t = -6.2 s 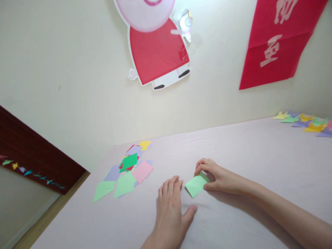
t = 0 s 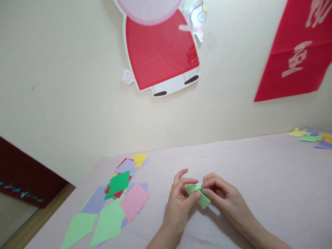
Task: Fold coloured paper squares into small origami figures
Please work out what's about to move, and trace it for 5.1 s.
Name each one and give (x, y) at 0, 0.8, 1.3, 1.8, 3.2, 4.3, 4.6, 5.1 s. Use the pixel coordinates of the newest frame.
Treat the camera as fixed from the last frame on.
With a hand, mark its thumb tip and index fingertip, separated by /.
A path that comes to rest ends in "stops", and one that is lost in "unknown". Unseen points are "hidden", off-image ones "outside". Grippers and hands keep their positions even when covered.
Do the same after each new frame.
light green origami paper: (198, 192) (196, 191) (196, 192) (196, 192) (197, 193) (202, 180) (203, 186) (203, 193)
left hand: (201, 193)/(196, 183) (197, 188)/(195, 191) (195, 189)/(196, 190) (196, 191)/(198, 191) (195, 190)/(197, 192) (203, 190)/(203, 197) (196, 190)/(198, 196) (196, 193)/(199, 195)
right hand: (203, 188)/(203, 194) (201, 191)/(201, 192) (203, 190)/(204, 195) (202, 190)/(201, 194) (202, 190)/(204, 195) (209, 192)/(207, 197) (209, 191)/(202, 185) (206, 192)/(201, 193)

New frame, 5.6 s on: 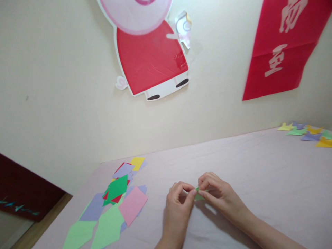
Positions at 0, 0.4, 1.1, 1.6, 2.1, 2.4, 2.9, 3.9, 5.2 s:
light green origami paper: (198, 194) (198, 193) (199, 193) (198, 189) (196, 189) (194, 187) (195, 187) (195, 187) (197, 192)
left hand: (195, 190)/(195, 193) (198, 189)/(196, 191) (204, 196)/(202, 196) (198, 190)/(199, 198) (198, 191)/(199, 197) (196, 192)/(197, 196) (190, 192)/(190, 184) (192, 191)/(191, 193) (195, 189)/(196, 198)
right hand: (198, 190)/(202, 196) (198, 188)/(203, 197) (199, 185)/(202, 189) (201, 183)/(202, 186) (199, 186)/(198, 185) (199, 186)/(197, 184) (200, 188)/(199, 191) (199, 189)/(201, 190) (197, 190)/(206, 201)

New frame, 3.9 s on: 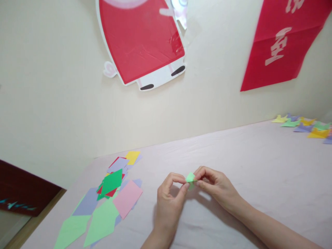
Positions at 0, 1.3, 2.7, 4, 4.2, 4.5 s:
light green origami paper: (190, 179) (192, 185) (194, 192) (191, 198) stops
left hand: (187, 183)/(186, 185) (190, 182)/(191, 190) (188, 210)/(200, 200) (190, 237)/(193, 214) (189, 236)/(192, 215) (191, 236)/(193, 213)
right hand: (194, 182)/(196, 183) (192, 183)/(200, 193) (196, 182)/(196, 186) (193, 194)/(195, 198) stops

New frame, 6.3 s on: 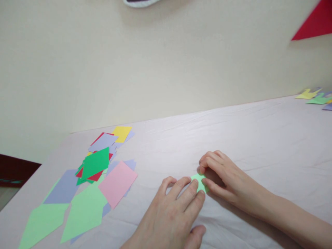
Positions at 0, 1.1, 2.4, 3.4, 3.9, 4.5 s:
light green origami paper: (200, 183) (201, 183) (199, 194) stops
left hand: (205, 229)/(206, 197) (200, 225)/(202, 205) (198, 214)/(200, 201) (199, 207)/(202, 200) (196, 202)/(200, 205) (195, 198)/(198, 205)
right hand: (206, 178)/(203, 179) (209, 182)/(201, 177) (209, 191)/(204, 198) (215, 191)/(207, 198) stops

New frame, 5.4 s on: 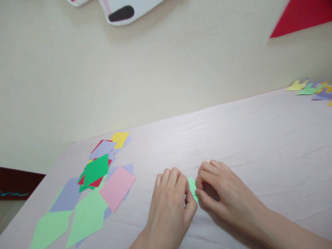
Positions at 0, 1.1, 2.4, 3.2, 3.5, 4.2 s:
left hand: (183, 190)/(189, 196) (186, 194)/(192, 191) (184, 195)/(191, 197) (184, 192)/(190, 195) (184, 194)/(192, 190) (182, 198)/(192, 191)
right hand: (200, 186)/(201, 193) (197, 187)/(197, 193) (201, 188)/(202, 195) (201, 190)/(197, 189) (211, 188)/(196, 189) (210, 188)/(195, 189)

